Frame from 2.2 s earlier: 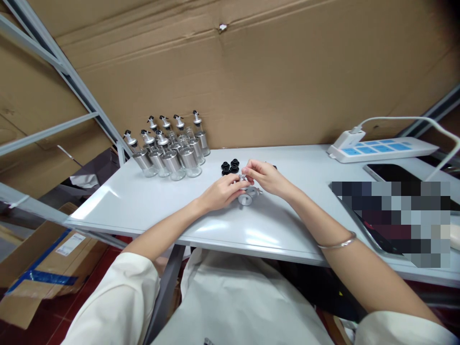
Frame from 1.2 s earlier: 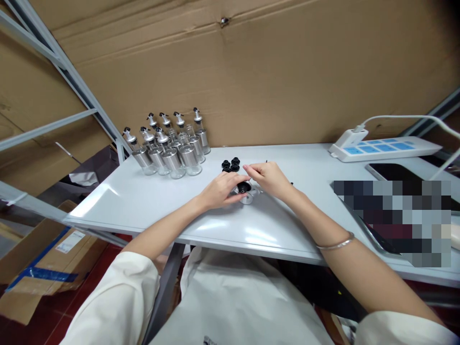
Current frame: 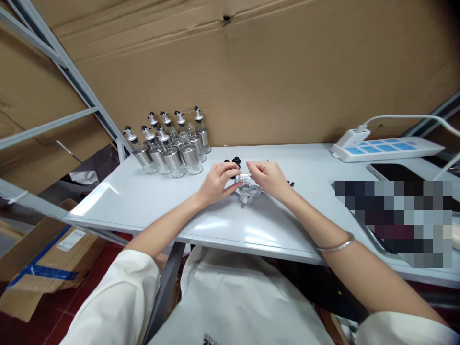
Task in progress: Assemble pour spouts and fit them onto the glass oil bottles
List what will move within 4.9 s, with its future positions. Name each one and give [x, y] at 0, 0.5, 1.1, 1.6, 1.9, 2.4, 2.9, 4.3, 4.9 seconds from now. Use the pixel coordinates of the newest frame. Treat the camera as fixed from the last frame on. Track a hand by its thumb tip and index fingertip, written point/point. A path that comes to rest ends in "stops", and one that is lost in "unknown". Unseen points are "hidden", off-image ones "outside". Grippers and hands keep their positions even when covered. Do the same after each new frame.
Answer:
silver metal pour spout: [241, 177] [235, 169] [238, 172] [240, 173] [241, 173] [241, 175] [241, 176] [246, 176] [249, 171]
black spout stopper: [230, 175] [226, 172] [230, 174] [232, 175] [231, 176] [232, 177] [232, 177] [240, 176] [243, 170]
small black spout tip cap: hidden [253, 161] [283, 164] [282, 175] [279, 179] [280, 179] [280, 179] hidden hidden
left hand: [241, 186]/[240, 173] [233, 175]/[235, 165] [235, 177]/[238, 168] [236, 179]/[239, 170] [236, 180]/[240, 171] [237, 180]/[240, 171] [237, 181]/[241, 172] [239, 180]/[240, 173] [247, 174]/[242, 168]
right hand: [246, 163]/[260, 177] [251, 156]/[258, 164] [278, 163]/[286, 164] [285, 176]/[283, 176] [282, 184]/[277, 179] [287, 175]/[289, 177] unknown

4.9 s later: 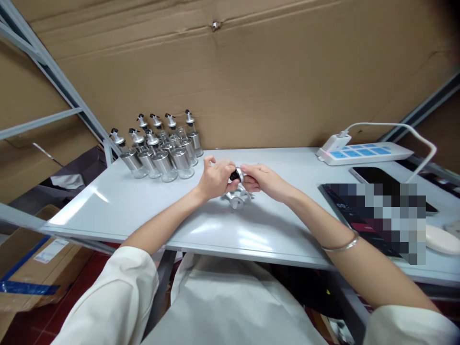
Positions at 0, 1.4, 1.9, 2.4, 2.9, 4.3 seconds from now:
silver metal pour spout: [240, 175] [236, 174] [239, 180] [241, 182] [257, 180] [248, 187]
black spout stopper: [234, 174] [231, 174] [233, 180] [233, 180] [218, 167] [214, 169]
left hand: [238, 179]/[233, 172] [234, 163]/[224, 180] [233, 174]/[226, 184] [234, 188]/[232, 177] [217, 176]/[218, 164] [211, 174]/[215, 158]
right hand: [238, 164]/[256, 180] [239, 178]/[242, 179] [239, 180]/[246, 193] [242, 179]/[258, 198] [259, 184]/[263, 200] [251, 186]/[255, 189]

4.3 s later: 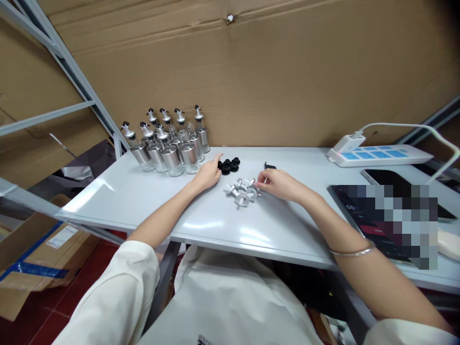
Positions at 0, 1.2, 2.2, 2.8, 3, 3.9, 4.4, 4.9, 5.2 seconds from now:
silver metal pour spout: [161, 133] [161, 133] [161, 134] [163, 133] [162, 133] [159, 129] [195, 145] [244, 177] [245, 176]
black spout flip lever: [157, 126] [157, 126] [158, 125] [162, 126] [160, 125] [156, 122] [195, 136] [249, 168] [250, 169]
left hand: [217, 170]/[222, 154] [243, 213]/[252, 187] [162, 134]/[160, 130] [166, 132]/[165, 130] [166, 132]/[163, 129] [161, 130]/[159, 122] [198, 151]/[195, 141] [240, 183]/[244, 181] [244, 179]/[242, 183]
right hand: [257, 184]/[261, 187] [257, 193]/[250, 198] [273, 167]/[260, 156] [271, 169]/[258, 157] [269, 171]/[255, 159] [257, 172]/[255, 150] [257, 171]/[253, 152] [249, 179]/[248, 163] [248, 179]/[244, 162]

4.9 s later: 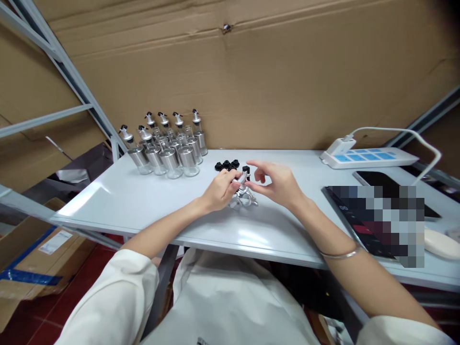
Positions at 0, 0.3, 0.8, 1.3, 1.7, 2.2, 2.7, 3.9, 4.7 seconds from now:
silver metal pour spout: [241, 179] [243, 179] [239, 183] [239, 185] [241, 193] [233, 180] [230, 182] [226, 172] [227, 174]
black spout stopper: hidden hidden [232, 188] [233, 189] [234, 196] [227, 183] [223, 186] [219, 178] [221, 178]
black spout flip lever: [246, 171] [247, 172] [245, 175] [245, 180] [250, 181] [247, 176] [246, 178] [254, 165] [269, 176]
left hand: [238, 185]/[241, 184] [241, 181]/[239, 186] [249, 189]/[235, 189] [244, 191]/[236, 191] [244, 199]/[237, 197] [240, 185]/[234, 182] [241, 184]/[235, 182] [236, 175]/[226, 175] [236, 176]/[229, 173]
right hand: [246, 182]/[245, 166] [245, 182]/[242, 164] [243, 186]/[242, 173] [243, 187]/[235, 177] [252, 181]/[241, 179] [248, 178]/[239, 174] [245, 181]/[248, 191] [258, 167]/[261, 168] [280, 175]/[272, 176]

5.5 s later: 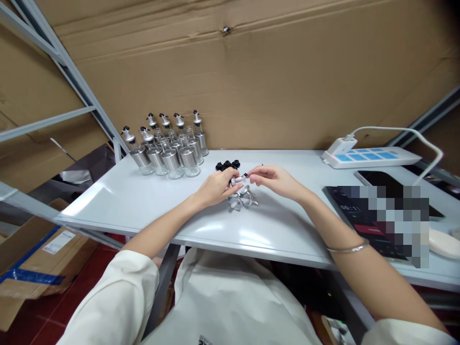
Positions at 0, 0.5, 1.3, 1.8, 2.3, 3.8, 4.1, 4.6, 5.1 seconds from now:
silver metal pour spout: [238, 179] [240, 185] [239, 183] [222, 166] [231, 175] [240, 192] stops
small black spout tip cap: [247, 175] [245, 180] [263, 163] [278, 150] [271, 167] [273, 181] [275, 183] [271, 184] [270, 183]
left hand: [242, 185]/[238, 180] [244, 190]/[240, 187] [242, 185]/[240, 184] [227, 169]/[225, 172] [233, 178]/[232, 179] [244, 196]/[243, 192] stops
right hand: [251, 177]/[248, 181] [245, 182]/[243, 185] [246, 173]/[257, 189] [277, 150]/[275, 155] [275, 168]/[270, 166] [281, 182]/[271, 182] [282, 191]/[275, 186] [274, 188]/[269, 186] [268, 188]/[267, 185]

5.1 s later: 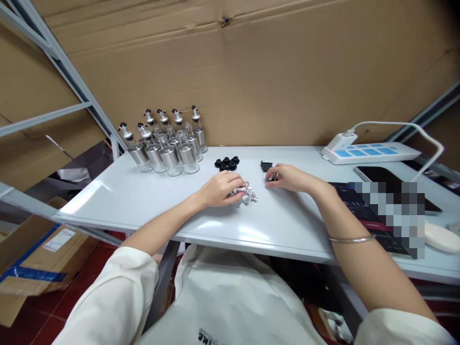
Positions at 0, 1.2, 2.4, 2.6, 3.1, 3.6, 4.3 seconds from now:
silver metal pour spout: [240, 189] [239, 179] [238, 176] [237, 174] [236, 176] [243, 175] [262, 156]
black spout stopper: hidden [233, 178] [234, 174] [232, 173] [231, 176] [238, 175] [214, 168]
left hand: [244, 193]/[243, 190] [240, 191]/[238, 169] [234, 171]/[232, 177] [234, 166]/[231, 177] [234, 164]/[226, 181] [239, 170]/[233, 180] [208, 169]/[218, 165]
right hand: [267, 185]/[266, 182] [243, 179]/[244, 185] [240, 179]/[250, 189] [241, 177]/[249, 184] [239, 180]/[244, 183] [245, 174]/[251, 184] [269, 150]/[270, 165]

